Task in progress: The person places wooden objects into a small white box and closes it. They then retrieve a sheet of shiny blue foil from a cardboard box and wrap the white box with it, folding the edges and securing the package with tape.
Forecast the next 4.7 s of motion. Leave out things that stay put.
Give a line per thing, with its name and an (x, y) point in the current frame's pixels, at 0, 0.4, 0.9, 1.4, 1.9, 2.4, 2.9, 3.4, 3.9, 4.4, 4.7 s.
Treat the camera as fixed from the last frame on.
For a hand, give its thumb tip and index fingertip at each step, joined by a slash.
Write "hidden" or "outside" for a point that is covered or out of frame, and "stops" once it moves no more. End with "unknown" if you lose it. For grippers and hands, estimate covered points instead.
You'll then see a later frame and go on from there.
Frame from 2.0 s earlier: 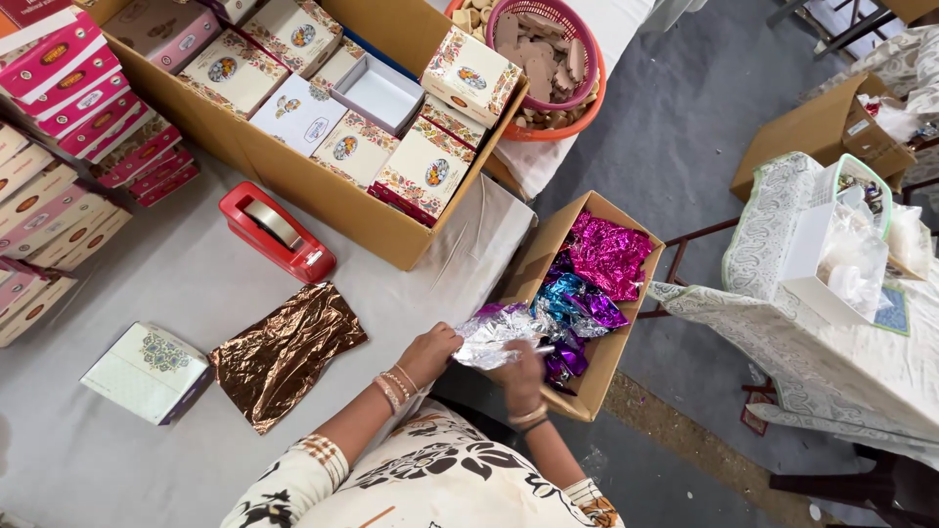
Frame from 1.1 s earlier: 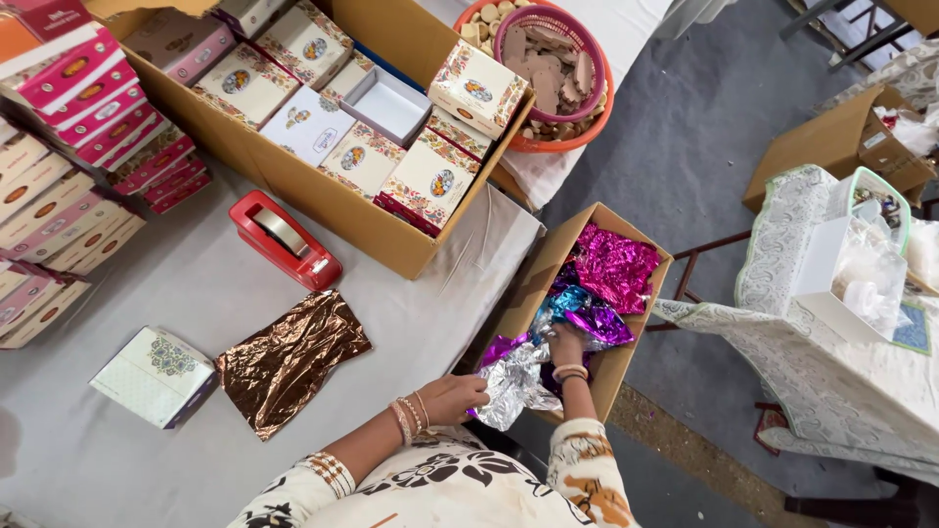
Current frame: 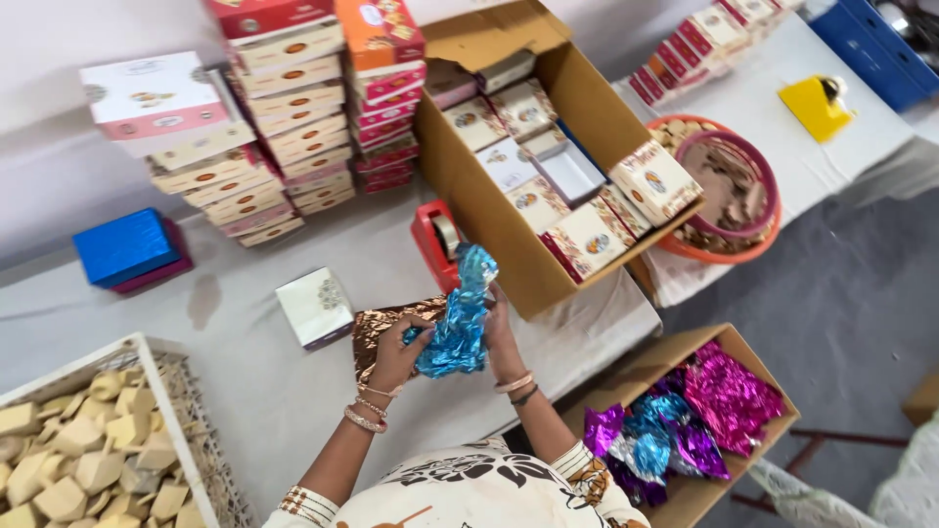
blue foil sheet with silver back: (459, 323) (405, 325) (383, 319) (369, 329) (376, 348) (354, 356) (350, 355) (357, 355) (330, 324) (322, 318) (320, 318)
copper foil sheet with silver back: (384, 331) (384, 331) (384, 331) (384, 331) (384, 331) (384, 331) (384, 331) (441, 358) (687, 399) (670, 413) (648, 400)
left hand: (433, 333)/(432, 329) (346, 340)/(340, 330) (317, 347)/(320, 335) (294, 372)/(328, 346) (351, 352)/(350, 343) (282, 376)/(283, 382) (304, 356)/(273, 350) (306, 360)/(301, 367) (280, 340)/(275, 349) (286, 340)/(280, 340) (293, 339)/(294, 331)
right hand: (485, 310)/(492, 282) (463, 296)/(462, 287) (442, 316)/(445, 298) (439, 337)/(439, 316) (409, 306)/(416, 274) (417, 271)/(423, 267) (407, 282)/(407, 268) (485, 359)/(484, 347) (687, 438)/(686, 430) (658, 397)/(670, 393) (679, 368)/(685, 374)

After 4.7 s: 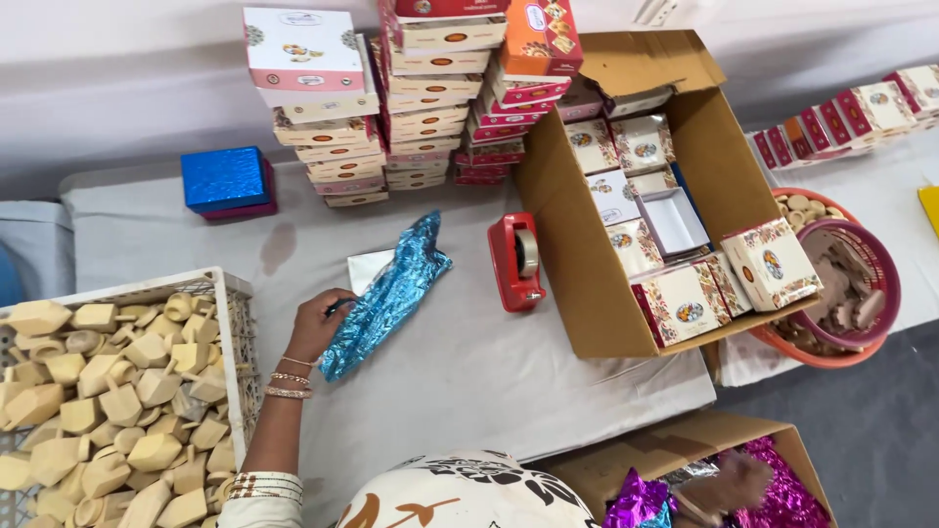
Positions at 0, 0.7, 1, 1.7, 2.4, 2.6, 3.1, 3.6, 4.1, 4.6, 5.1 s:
blue foil sheet with silver back: (386, 296) (378, 297) (388, 331) (390, 332) (379, 345) (380, 346) (383, 313) (394, 312) stops
small white patterned box: (367, 270) (367, 270) (367, 270) (367, 270) (372, 276) (371, 274) (423, 225) (395, 269) (396, 303) (390, 295) (389, 292)
left hand: (350, 306)/(354, 300) (358, 359)/(360, 356) (387, 397)/(374, 396) (367, 362)/(346, 339) (407, 358)/(399, 323) (406, 357)/(400, 323) (405, 331)/(399, 287) (385, 305)/(379, 261) (377, 287)/(380, 272) (394, 289)/(400, 270) (415, 295)/(405, 264)
right hand: (728, 451)/(732, 459) (470, 317)/(461, 315) (450, 373)/(451, 360) (450, 302)/(459, 274) (387, 278)/(402, 255) (384, 274)/(399, 255) (454, 233)/(458, 213) (414, 291)/(417, 259) (425, 339)/(418, 330) (426, 340)/(416, 324) (425, 367)/(422, 364)

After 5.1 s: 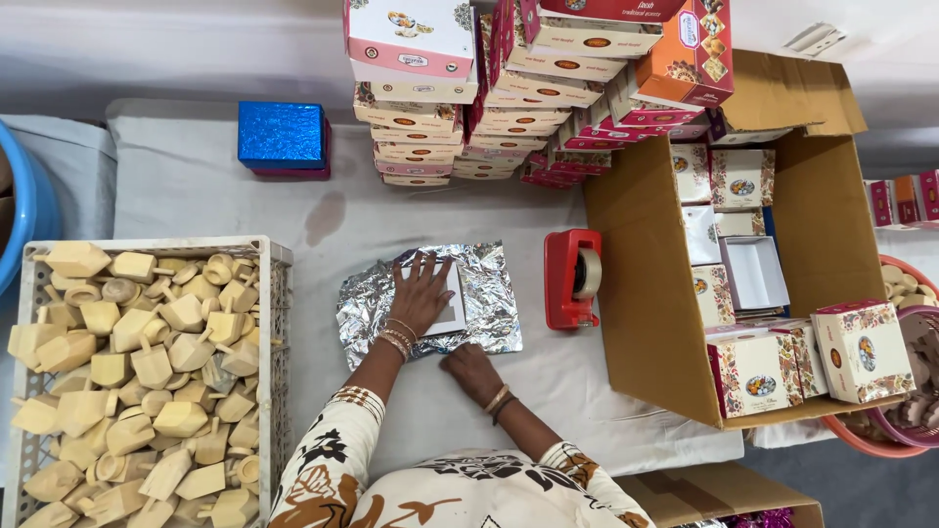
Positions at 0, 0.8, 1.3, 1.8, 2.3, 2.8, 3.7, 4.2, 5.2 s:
left hand: (452, 292)/(448, 257) (443, 351)/(441, 349) (449, 355)/(445, 354) (430, 360)/(430, 355) (393, 379)/(400, 373) (424, 361)/(439, 341) (404, 366)/(404, 346) (426, 365)/(425, 363) (423, 316)/(411, 316)
right hand: (448, 366)/(445, 362) (456, 346)/(454, 336) (454, 347)/(449, 332) (447, 350)/(446, 331) (442, 355)/(446, 328) (439, 363)/(443, 358) (456, 357)/(460, 354) (448, 357)/(453, 351) (455, 318)/(465, 297)

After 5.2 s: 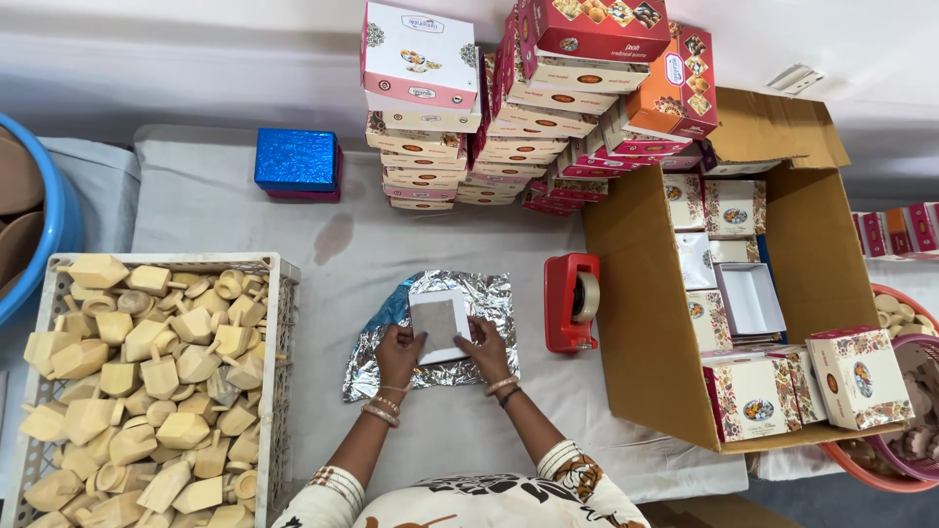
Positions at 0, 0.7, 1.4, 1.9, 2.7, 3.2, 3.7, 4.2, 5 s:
blue foil sheet with silver back: (431, 336) (433, 332) (411, 332) (413, 330) (414, 327) (415, 328) (412, 329) (429, 329) (436, 326)
small white patterned box: (439, 324) (436, 325) (422, 326) (421, 327) (421, 331) (420, 333) (416, 332) (420, 330) hidden
left hand: (425, 334)/(413, 334) (418, 334)/(420, 310) (420, 334)/(422, 311) (441, 319)/(447, 310) (435, 336)/(443, 310) (435, 335)/(444, 312) (413, 328)/(426, 303) (395, 283)/(392, 289) (444, 289)/(448, 296)
right hand: (456, 337)/(467, 317) (502, 326)/(517, 313) (431, 329)/(433, 312) (421, 368)/(421, 340) (459, 383)/(469, 371) (471, 395)/(469, 390) (441, 352)/(431, 293) (441, 356)/(432, 295) (451, 337)/(441, 284)

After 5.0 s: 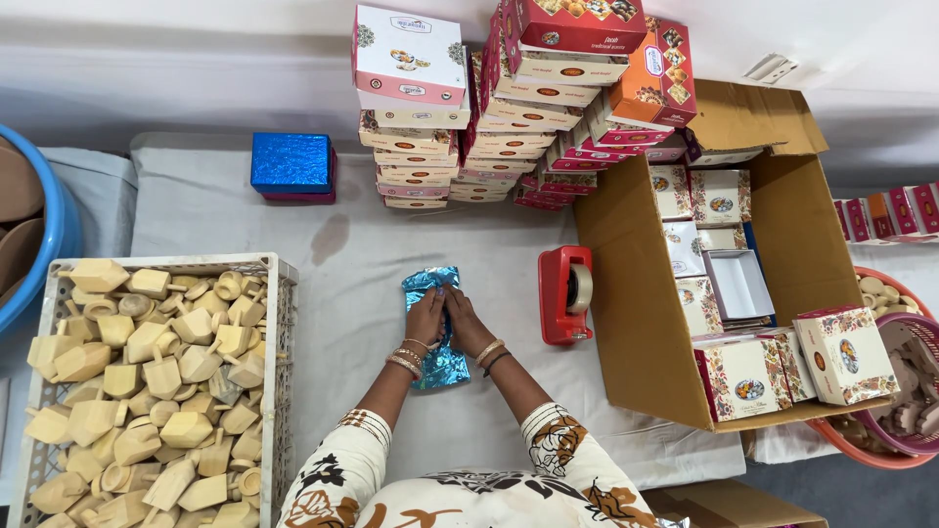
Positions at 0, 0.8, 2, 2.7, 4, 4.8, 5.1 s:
left hand: (443, 291)/(447, 297) (446, 288)/(449, 302) (434, 282)/(433, 283) (419, 270)/(416, 273) (455, 343)/(448, 301) stops
right hand: (451, 337)/(440, 285) (444, 319)/(449, 310) (449, 331)/(454, 311) (448, 329)/(453, 309) (461, 338)/(460, 330) (454, 371)/(452, 350) (505, 358)/(503, 354)

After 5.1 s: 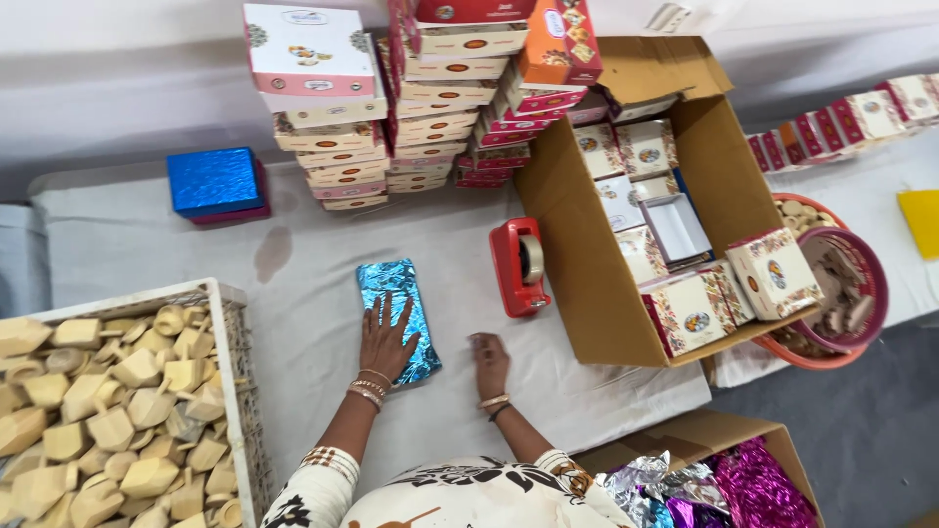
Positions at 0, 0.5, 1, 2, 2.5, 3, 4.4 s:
right hand: (476, 339)/(474, 336) (544, 292)/(545, 291) (545, 295)/(543, 294) (541, 309)/(539, 309) (543, 310)/(542, 310) (438, 321)/(441, 319) (418, 313)/(420, 313)

